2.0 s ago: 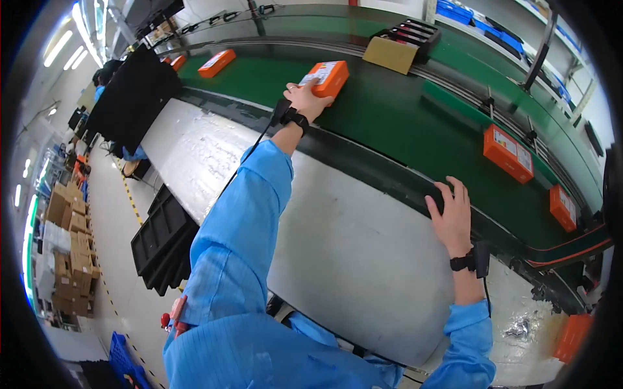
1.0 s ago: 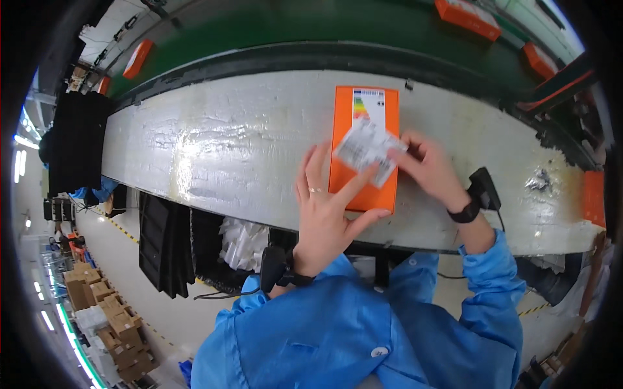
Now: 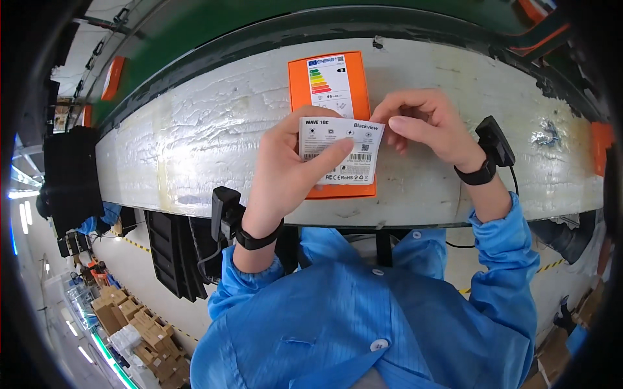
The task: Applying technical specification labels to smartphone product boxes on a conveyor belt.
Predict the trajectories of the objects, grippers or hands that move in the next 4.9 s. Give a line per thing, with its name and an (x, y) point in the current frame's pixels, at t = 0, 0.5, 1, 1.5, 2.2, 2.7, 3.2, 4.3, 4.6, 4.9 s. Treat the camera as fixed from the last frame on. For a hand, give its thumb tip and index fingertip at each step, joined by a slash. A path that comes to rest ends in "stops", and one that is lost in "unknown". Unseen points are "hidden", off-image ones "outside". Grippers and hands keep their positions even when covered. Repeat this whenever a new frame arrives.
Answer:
white specification label: (340, 151) (371, 187) (229, 234) (214, 252) (345, 130) (299, 174) (299, 178) (302, 184) stops
left hand: (348, 146)/(339, 124) (381, 177)/(378, 148) (297, 188)/(299, 166) (211, 195)/(278, 162) (206, 216)/(197, 209) (312, 167)/(311, 165) (311, 172)/(310, 172) (309, 172)/(306, 170) stops
right hand: (389, 123)/(376, 125) (378, 161)/(358, 155) (338, 176)/(343, 177) (323, 191)/(330, 189) (414, 117)/(411, 118) (384, 147)/(391, 150) (375, 155)/(390, 163) (370, 158)/(381, 161) stops

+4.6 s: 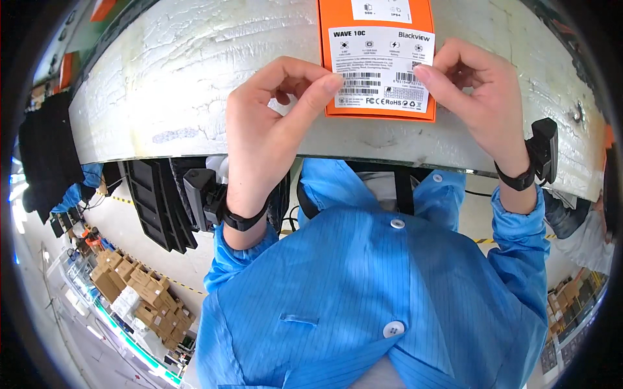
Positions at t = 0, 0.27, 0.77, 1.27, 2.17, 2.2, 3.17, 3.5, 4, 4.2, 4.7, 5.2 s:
orange smartphone box: (378, 37) (378, 37) (378, 37) (378, 37) (399, 38) (403, 41) hidden hidden hidden hidden hidden hidden
white specification label: (381, 70) (379, 71) (383, 64) (365, 55) (494, 193) (491, 177) hidden hidden hidden hidden hidden hidden
left hand: (333, 83)/(326, 81) (329, 84)/(321, 83) (298, 84)/(307, 87) (291, 84)/(301, 58) (343, 104)/(358, 88) (343, 105)/(357, 90) (254, 85)/(245, 73) (246, 89)/(242, 79) (251, 82)/(243, 72) (249, 80)/(240, 69) unknown
right hand: (419, 74)/(431, 81) (421, 74)/(433, 80) (406, 73)/(437, 85) (324, 156)/(321, 103) (401, 73)/(446, 27) (412, 67)/(457, 25) unknown

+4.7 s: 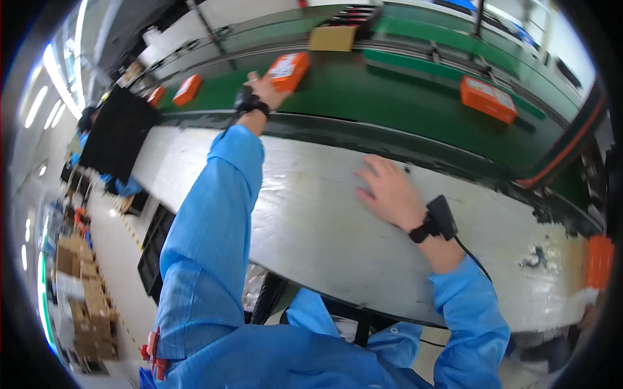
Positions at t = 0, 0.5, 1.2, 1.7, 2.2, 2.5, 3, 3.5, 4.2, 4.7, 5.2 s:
orange smartphone box: (287, 72) (283, 70) (364, 225) (369, 234) stops
white specification label: (280, 71) (278, 67) (354, 248) (313, 240) (329, 247) (331, 250) (306, 255) (378, 229) (362, 246) (360, 255) (361, 256)
left hand: (286, 95)/(265, 76) (284, 85)/(265, 70) (360, 291)/(343, 250) (342, 250)/(342, 233) (352, 251)/(353, 243) (354, 255)/(354, 239) (330, 249)/(325, 246) (226, 261)/(212, 249) (336, 252)/(332, 252) (340, 256)/(336, 261) (337, 260)/(335, 263)
right hand: (357, 193)/(359, 175) (347, 192)/(352, 171) (387, 249)/(394, 247) (361, 243)/(365, 239) (381, 235)/(376, 233) (378, 241)/(375, 239) (359, 250)/(365, 249) (415, 226)/(415, 227) (399, 249)/(403, 250) (392, 252)/(401, 260) (390, 250)/(399, 258)

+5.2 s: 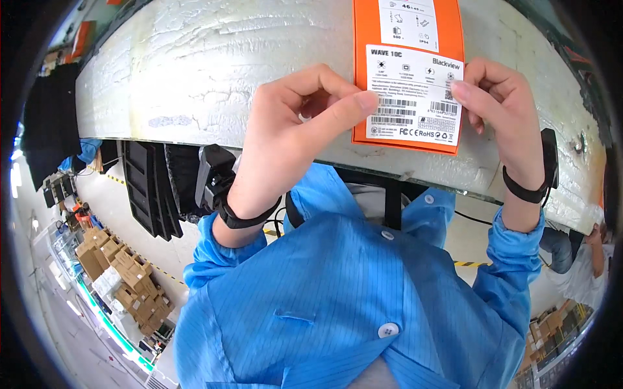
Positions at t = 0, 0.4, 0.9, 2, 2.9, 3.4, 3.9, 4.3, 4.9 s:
orange smartphone box: (409, 63) (409, 63) (409, 63) (409, 63) (418, 53) outside hidden hidden hidden
white specification label: (414, 95) (413, 97) (416, 97) (409, 98) (425, 103) (513, 17) hidden hidden hidden
left hand: (361, 105)/(358, 110) (360, 107)/(354, 111) (361, 108)/(355, 108) (317, 91)/(316, 65) (350, 113)/(363, 70) (385, 135)/(395, 124) (391, 137)/(393, 121) (386, 137)/(386, 124) unknown
right hand: (453, 88)/(461, 102) (452, 91)/(462, 104) (453, 90)/(463, 105) (450, 97)/(469, 108) (469, 143)/(516, 94) (499, 44)/outside unknown

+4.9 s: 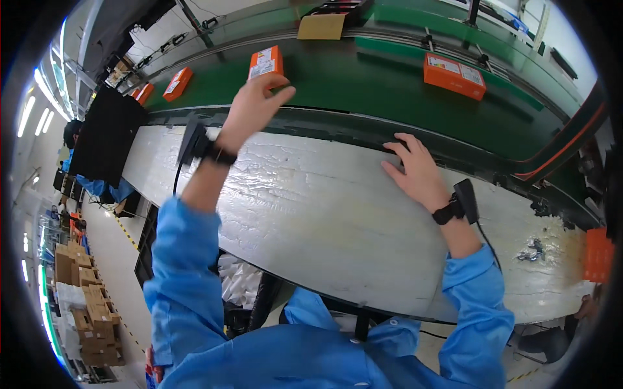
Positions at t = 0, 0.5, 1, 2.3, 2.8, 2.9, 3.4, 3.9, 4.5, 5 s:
orange smartphone box: (266, 66) (273, 68) (342, 169) (371, 223) stops
white specification label: (261, 69) (266, 68) (323, 178) (360, 266) (375, 244) (407, 233) (374, 240) (368, 241) (367, 248) (367, 248)
white label backing paper: hidden hidden hidden hidden (264, 274) (232, 261) hidden hidden hidden hidden
left hand: (291, 95)/(283, 86) (284, 77)/(260, 70) (334, 221)/(325, 174) (372, 270)/(377, 252) (255, 252)/(240, 271) (224, 252)/(216, 266) (332, 253)/(331, 234) (347, 245)/(344, 247) (348, 252)/(345, 252) (348, 252)/(344, 251)
right hand: (389, 166)/(390, 149) (373, 192)/(373, 180) (377, 196)/(393, 197) (381, 258)/(372, 254) (421, 248)/(422, 246) (447, 242)/(447, 242) (412, 246)/(415, 246) (404, 241)/(407, 243) (402, 245)/(408, 252) (401, 247)/(407, 252)

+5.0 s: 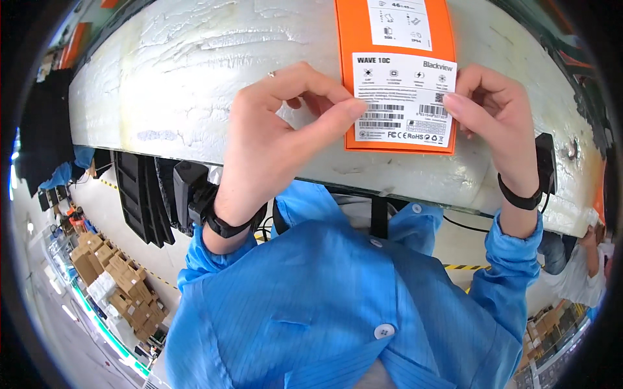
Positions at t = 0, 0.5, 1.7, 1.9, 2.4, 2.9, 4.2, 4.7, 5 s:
orange smartphone box: (398, 66) (398, 66) (398, 66) (410, 39) (415, 8) hidden hidden hidden hidden
orange smartphone box: (76, 45) (76, 45) (76, 45) (76, 45) (76, 45) (76, 45) outside outside (359, 21)
white specification label: (403, 99) (408, 100) (467, 90) (451, 88) (468, 53) hidden hidden hidden hidden
white specification label: hidden hidden hidden hidden hidden hidden outside outside (360, 22)
left hand: (354, 110)/(345, 108) (353, 111)/(340, 109) (309, 98)/(318, 71) (319, 103)/(332, 62) (327, 110)/(331, 74) (344, 117)/(346, 93) outside outside (380, 123)/(357, 45)
right hand: (448, 101)/(454, 110) (447, 104)/(452, 110) (355, 158)/(386, 87) (378, 149)/(425, 67) (396, 76)/outside unknown

